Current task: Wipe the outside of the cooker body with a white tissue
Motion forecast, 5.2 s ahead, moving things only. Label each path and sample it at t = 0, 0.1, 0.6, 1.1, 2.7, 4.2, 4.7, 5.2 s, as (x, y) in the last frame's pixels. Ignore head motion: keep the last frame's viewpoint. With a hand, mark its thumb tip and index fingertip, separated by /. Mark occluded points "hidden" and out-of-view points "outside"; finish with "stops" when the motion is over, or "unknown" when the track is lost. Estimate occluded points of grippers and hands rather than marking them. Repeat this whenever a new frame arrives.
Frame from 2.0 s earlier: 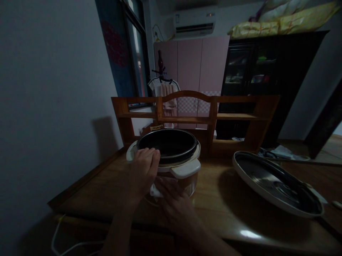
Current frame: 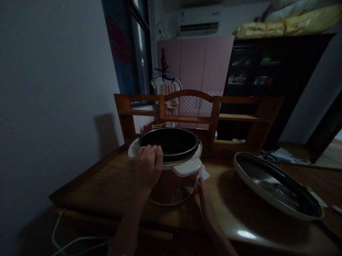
brown and white electric cooker: (169, 166) (168, 165) (168, 166) (168, 166) (167, 165) (173, 160) (173, 162) (175, 162)
white tissue: (200, 179) (202, 177) (195, 192) (184, 198) (231, 193) hidden hidden (221, 187)
left hand: (159, 149)/(162, 157) (159, 149)/(161, 158) (159, 149)/(161, 158) (160, 149)/(160, 159) (159, 150)/(159, 160) (148, 133)/(150, 147) (151, 130)/(151, 145) unknown

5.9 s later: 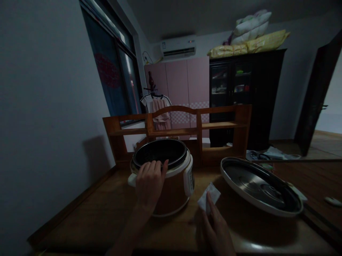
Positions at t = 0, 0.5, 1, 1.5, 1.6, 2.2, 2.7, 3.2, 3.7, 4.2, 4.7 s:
white tissue: (209, 198) (209, 198) (209, 198) (208, 198) (208, 198) (209, 198) (208, 197) (208, 192) (193, 160) (192, 160) (189, 167)
left hand: (166, 165)/(162, 171) (155, 164)/(152, 171) (150, 164)/(149, 170) (151, 163)/(150, 168) (151, 163)/(150, 168) (148, 162)/(153, 158) (128, 165)/(141, 165) stops
right hand: (205, 211)/(209, 194) (205, 212)/(208, 194) (204, 212)/(208, 194) (204, 212)/(208, 195) (204, 212)/(208, 194) (204, 212)/(208, 194) (204, 212)/(207, 195) (202, 205)/(208, 189) (192, 169)/(192, 157) (191, 170)/(189, 158) (186, 180)/(187, 163)

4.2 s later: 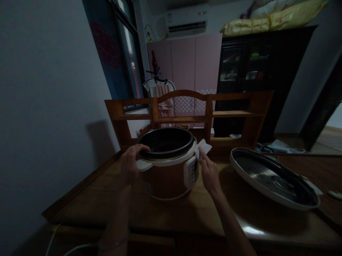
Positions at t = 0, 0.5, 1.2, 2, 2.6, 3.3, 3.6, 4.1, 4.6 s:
white tissue: (203, 149) (201, 155) (188, 178) (174, 184) (173, 174) (187, 196) (190, 181) (187, 183) (190, 193)
right hand: (202, 158)/(199, 147) (198, 169)/(199, 151) (181, 202)/(185, 180) (175, 209)/(172, 184) (170, 190)/(171, 171) (185, 221)/(187, 197) (187, 200)/(189, 177) (195, 205)/(185, 183) (196, 217)/(186, 196)

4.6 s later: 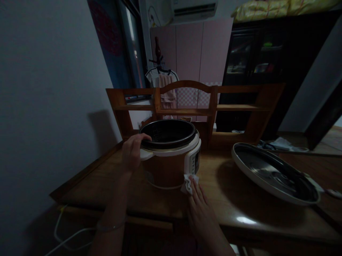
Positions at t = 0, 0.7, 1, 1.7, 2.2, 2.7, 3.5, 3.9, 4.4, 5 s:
white tissue: (189, 183) (200, 186) (206, 186) (208, 191) (208, 191) (202, 193) (202, 193) (201, 193) (210, 188) (215, 179)
right hand: (194, 206)/(185, 186) (197, 200)/(200, 181) (199, 198)/(204, 182) (215, 192)/(208, 189) (220, 191)/(212, 184) (215, 193)/(209, 195) unknown

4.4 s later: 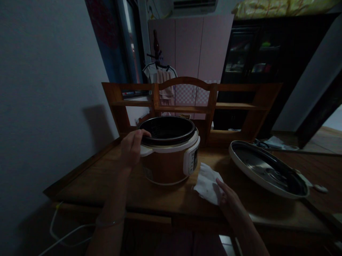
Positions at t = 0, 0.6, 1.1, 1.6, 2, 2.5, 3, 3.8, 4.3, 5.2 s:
white tissue: (208, 183) (213, 175) (214, 177) (213, 175) (215, 177) (214, 176) (215, 177) (214, 174) (216, 174) (218, 173)
right hand: (217, 180)/(211, 179) (216, 180)/(215, 174) (218, 182)/(218, 176) (216, 181)/(213, 178) (218, 181)/(216, 179) (217, 179)/(215, 175) (218, 178)/(215, 172) (224, 177)/(220, 173) unknown

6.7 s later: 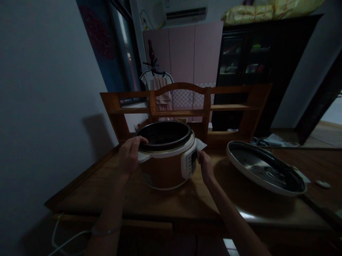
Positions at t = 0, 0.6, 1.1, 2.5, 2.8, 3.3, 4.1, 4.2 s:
white tissue: (200, 145) (201, 139) (203, 147) (189, 153) (179, 157) (167, 160) (167, 184) (167, 185)
right hand: (200, 151)/(199, 158) (199, 140)/(192, 141) (199, 150)/(191, 157) (184, 163)/(183, 149) (170, 169)/(180, 152) (163, 177)/(163, 158) (171, 194)/(161, 183) (174, 194)/(162, 184)

